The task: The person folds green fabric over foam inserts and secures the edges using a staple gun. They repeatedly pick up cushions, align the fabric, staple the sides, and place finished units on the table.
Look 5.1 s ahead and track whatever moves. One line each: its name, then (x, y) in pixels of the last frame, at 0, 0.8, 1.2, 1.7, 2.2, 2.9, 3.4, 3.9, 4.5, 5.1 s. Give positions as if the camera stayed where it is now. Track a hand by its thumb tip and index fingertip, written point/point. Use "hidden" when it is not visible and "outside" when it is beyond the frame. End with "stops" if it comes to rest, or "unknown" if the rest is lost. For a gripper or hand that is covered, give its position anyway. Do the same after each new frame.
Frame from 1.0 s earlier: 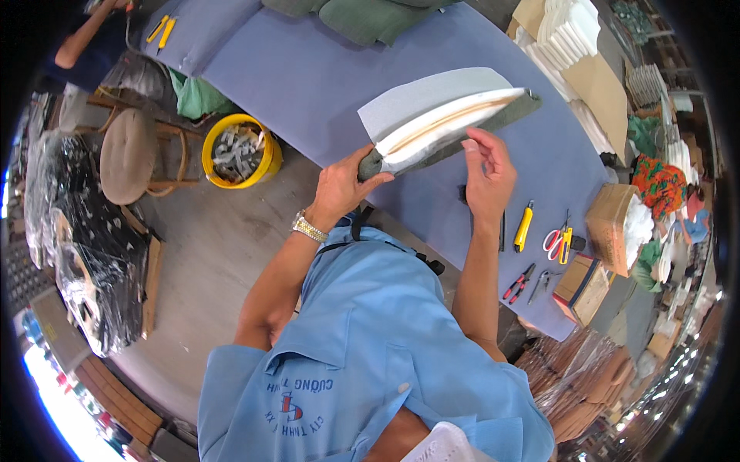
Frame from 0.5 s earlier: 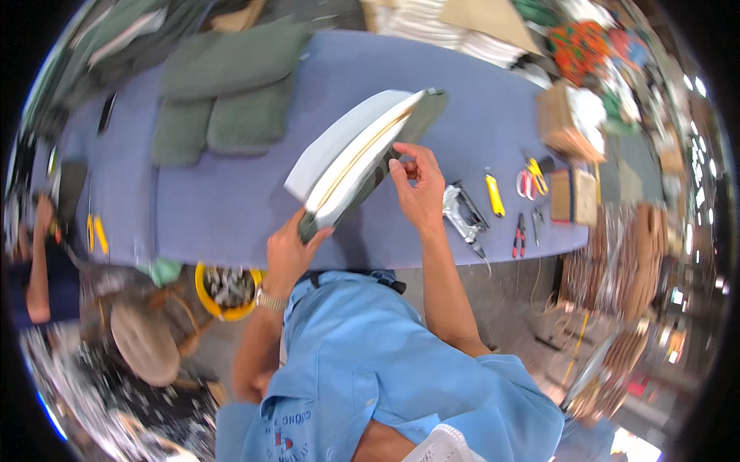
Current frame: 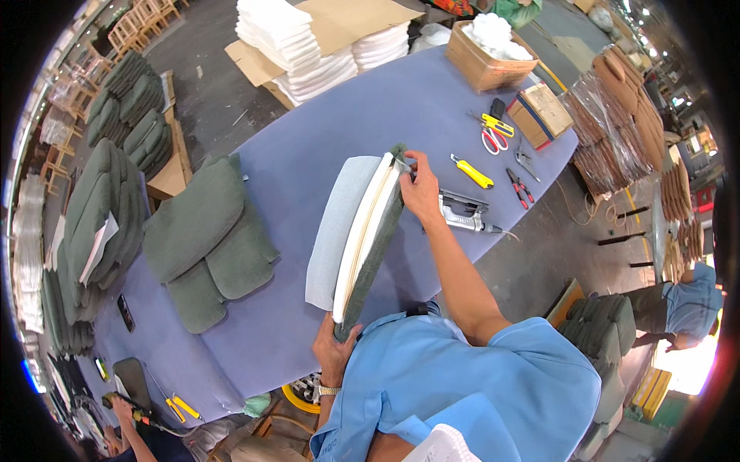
foam cushion with green fabric cover: (361, 240) (357, 310) (368, 308) (369, 299) (403, 294) (413, 288) (415, 279) (402, 281) (406, 287) (400, 288)
left hand: (361, 328)/(336, 311) (338, 399)/(325, 385) (348, 293)/(344, 278) (390, 250)/(392, 231) (406, 220)/(404, 212) (425, 233)/(421, 224) (429, 242)/(423, 224) (426, 254)/(420, 222) (434, 251)/(429, 232) (429, 249)/(425, 232)
right hand: (403, 175)/(409, 154) (409, 234)/(408, 247) (416, 243)/(410, 255) (402, 248)/(402, 264) (421, 219)/(423, 229) (437, 233)/(441, 228) (435, 235)/(434, 227) (432, 242)/(424, 228) (436, 238)/(441, 253) (432, 226)/(437, 241)

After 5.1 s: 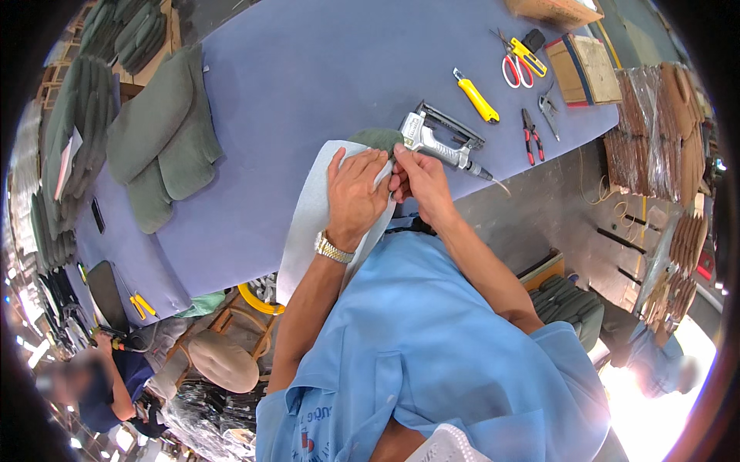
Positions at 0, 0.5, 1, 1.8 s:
left hand: (385, 176)/(383, 155) (356, 141)/(357, 126) (366, 141)/(362, 116) (376, 160)/(359, 122)
right hand: (395, 149)/(396, 169) (375, 154)/(380, 173) (373, 152)/(368, 169) (430, 159)/(434, 123)

